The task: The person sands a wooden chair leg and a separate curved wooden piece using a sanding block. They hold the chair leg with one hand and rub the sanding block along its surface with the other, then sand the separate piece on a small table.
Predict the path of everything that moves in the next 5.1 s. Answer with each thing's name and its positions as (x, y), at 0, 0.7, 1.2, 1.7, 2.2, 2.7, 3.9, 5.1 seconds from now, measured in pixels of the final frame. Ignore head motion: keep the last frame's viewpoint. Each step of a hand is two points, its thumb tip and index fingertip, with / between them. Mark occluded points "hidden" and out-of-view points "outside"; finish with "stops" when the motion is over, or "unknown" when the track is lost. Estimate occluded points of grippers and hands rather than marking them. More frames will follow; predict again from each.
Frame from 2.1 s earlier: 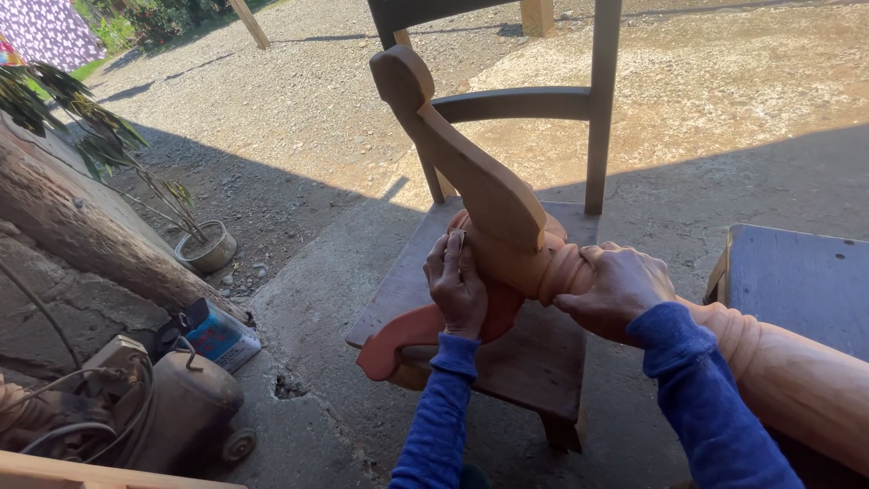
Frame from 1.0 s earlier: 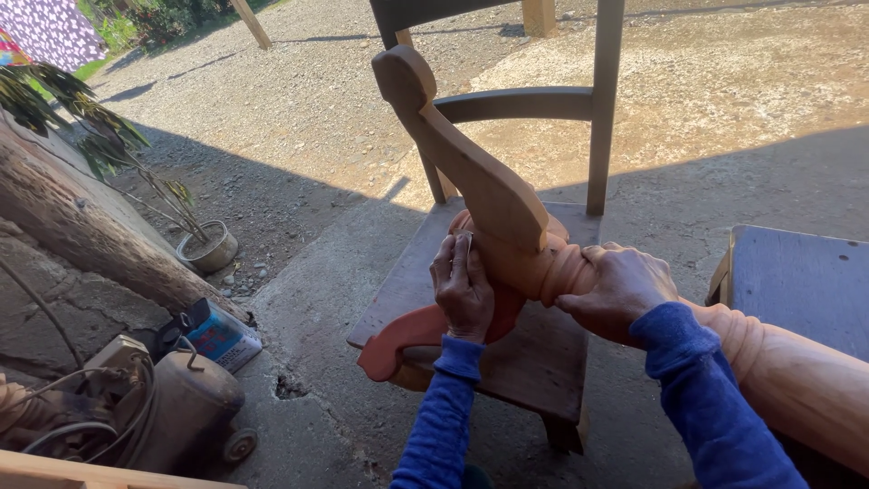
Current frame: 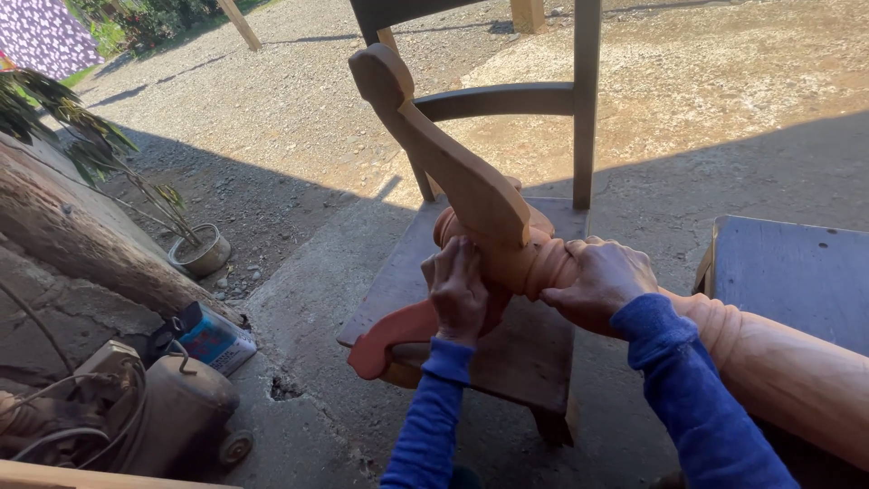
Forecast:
left hand: (480, 257)/(474, 238) (479, 264)/(474, 249) (493, 277)/(477, 270) (491, 280)/(479, 272) (505, 291)/(495, 282) (509, 291)/(492, 280) (483, 277)/(473, 267) (473, 259)/(465, 252)

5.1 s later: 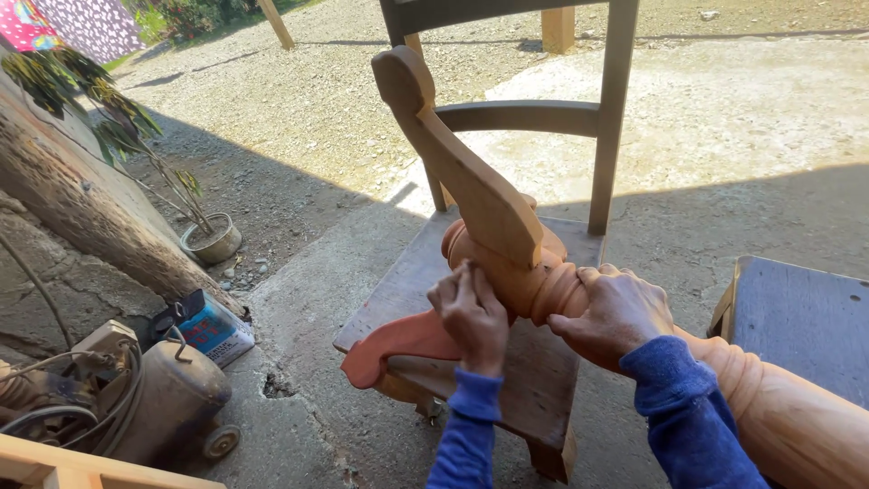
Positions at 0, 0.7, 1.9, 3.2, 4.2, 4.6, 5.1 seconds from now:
turned wooden pedestal with curved feet: (554, 292) (554, 285) (557, 286) (568, 284) (581, 305) (580, 302) (561, 289)
folded piece of sandpaper: hidden hidden hidden (558, 306) (573, 283) (578, 281) (549, 315)
left hand: (480, 272)/(472, 264) (465, 266)/(466, 269) (530, 290)/(528, 275) (564, 311)/(562, 293) (555, 304)/(557, 276) (564, 291)/(565, 268) (532, 327)/(538, 297)
right hand: (552, 321)/(584, 285) (553, 316)/(584, 271) (556, 316)/(586, 284) (556, 315)/(585, 274) (562, 333)/(608, 232) (559, 343)/(608, 229) (576, 365)/(615, 272)

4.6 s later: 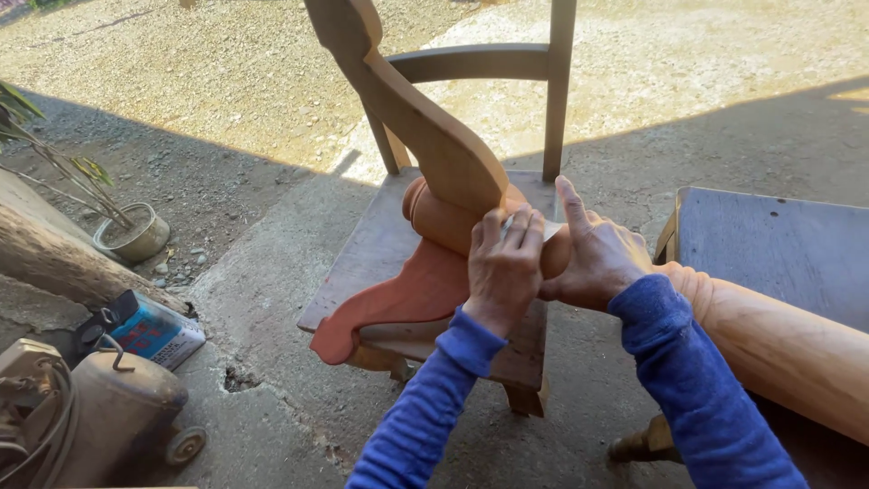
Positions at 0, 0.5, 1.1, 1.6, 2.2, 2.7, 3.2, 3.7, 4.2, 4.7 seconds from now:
turned wooden pedestal with curved feet: (551, 250) (530, 240) (536, 237) (552, 254) (542, 245) (550, 256) (555, 255) (547, 252) stops
folded piece of sandpaper: (547, 230) (523, 267) (531, 254) (542, 219) (528, 256) (541, 230) (549, 210) (536, 235) (530, 225) (540, 208)
left hand: (534, 241)/(533, 218) (508, 281)/(510, 250) (531, 260)/(525, 239) (534, 236)/(536, 212) (516, 272)/(521, 241) (537, 241)/(533, 224) (539, 236)/(540, 214) (510, 267)/(525, 227) (532, 250)/(519, 219) (533, 227)/(527, 201)
right hand: (535, 293)/(571, 174) (553, 312)/(580, 217) (570, 316)/(591, 231) stops

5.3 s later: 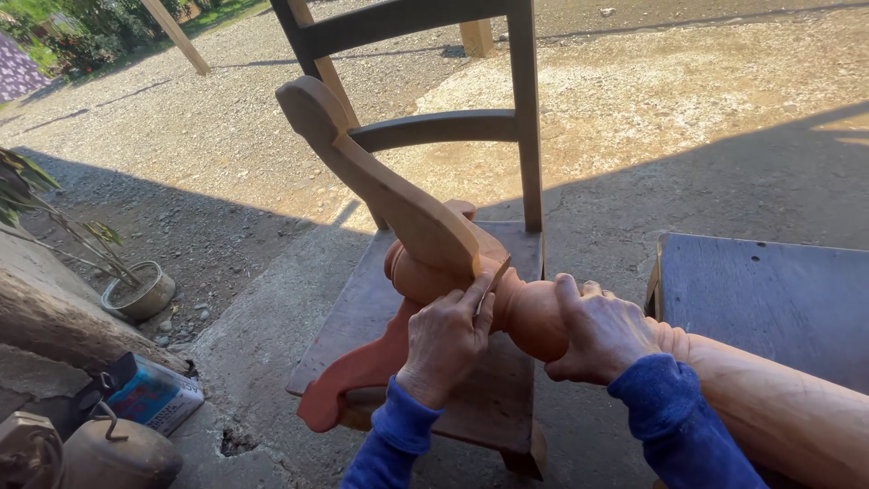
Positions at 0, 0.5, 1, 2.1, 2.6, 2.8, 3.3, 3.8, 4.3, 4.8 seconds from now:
folded piece of sandpaper: (498, 274) (500, 267) (492, 295) (504, 281) (492, 284) (503, 274) (498, 281) (488, 301) (499, 279) (503, 272)
left hand: (495, 294)/(490, 271) (493, 281)/(502, 264) (490, 304)/(498, 275) (495, 300)/(498, 260) (482, 305)/(488, 266) (483, 295)/(491, 259) (481, 301)/(481, 262) (484, 320)/(485, 273) (486, 305)/(488, 258) (494, 283)/(484, 268)

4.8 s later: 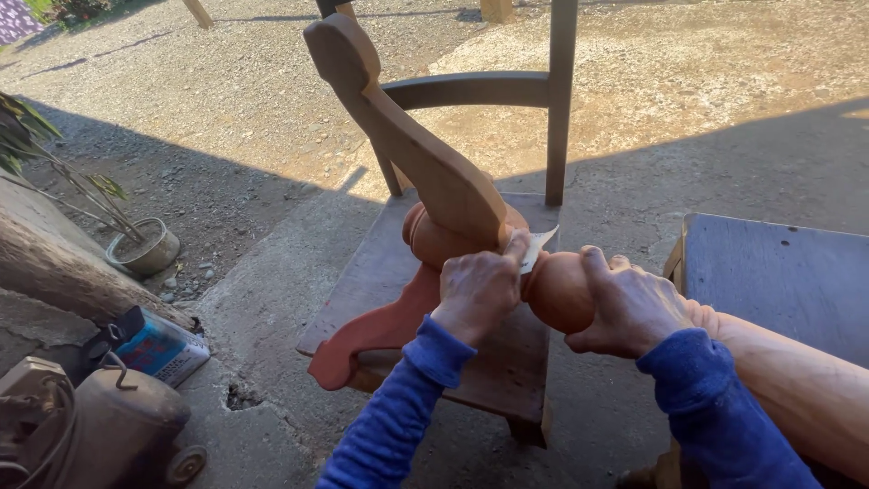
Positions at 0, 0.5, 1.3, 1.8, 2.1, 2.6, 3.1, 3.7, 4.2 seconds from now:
turned wooden pedestal with curved feet: (535, 278) (538, 263) (531, 263) (522, 270) stops
folded piece of sandpaper: (535, 249) (517, 285) (517, 297) (467, 257) (499, 277) (449, 240) (501, 270) (496, 257) (439, 235)
left hand: (526, 259)/(515, 244) (502, 306)/(512, 256) (501, 312)/(502, 267) (476, 286)/(472, 248) (485, 287)/(497, 256) (442, 268)/(451, 238) (482, 279)/(491, 250) (467, 270)/(474, 238) (445, 264)/(454, 234)

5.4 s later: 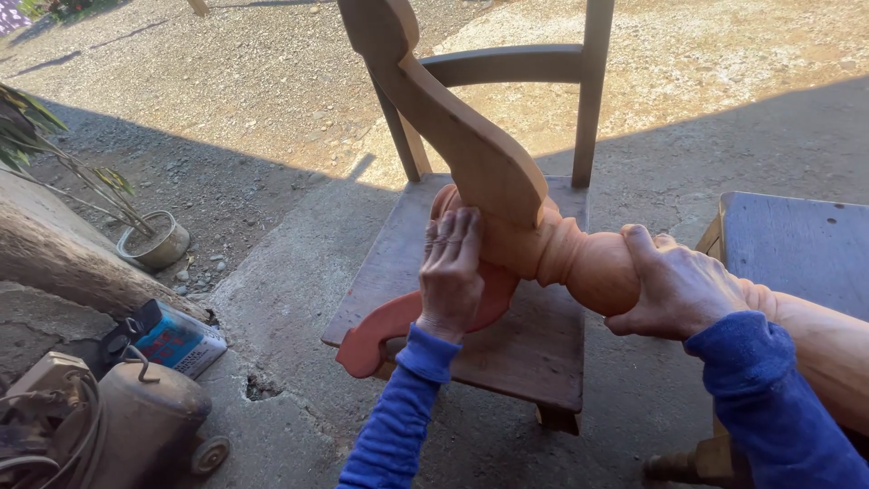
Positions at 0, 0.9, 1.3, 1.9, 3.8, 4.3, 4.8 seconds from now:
turned wooden pedestal with curved feet: (558, 251) (559, 253) (560, 252) (559, 251) (569, 313) (564, 302) (547, 303)
folded piece of sandpaper: hidden (498, 288) (509, 295) (402, 229) outside outside outside
left hand: (464, 249)/(475, 215) (474, 307)/(497, 281) (494, 313)/(509, 289) (394, 246)/(403, 231) outside outside outside
right hand: (609, 324)/(628, 241) (613, 326)/(633, 244) (609, 325)/(631, 245) (559, 376)/(571, 332) (634, 357)/(598, 318) (612, 369)/(580, 328) (642, 373)/(605, 301)

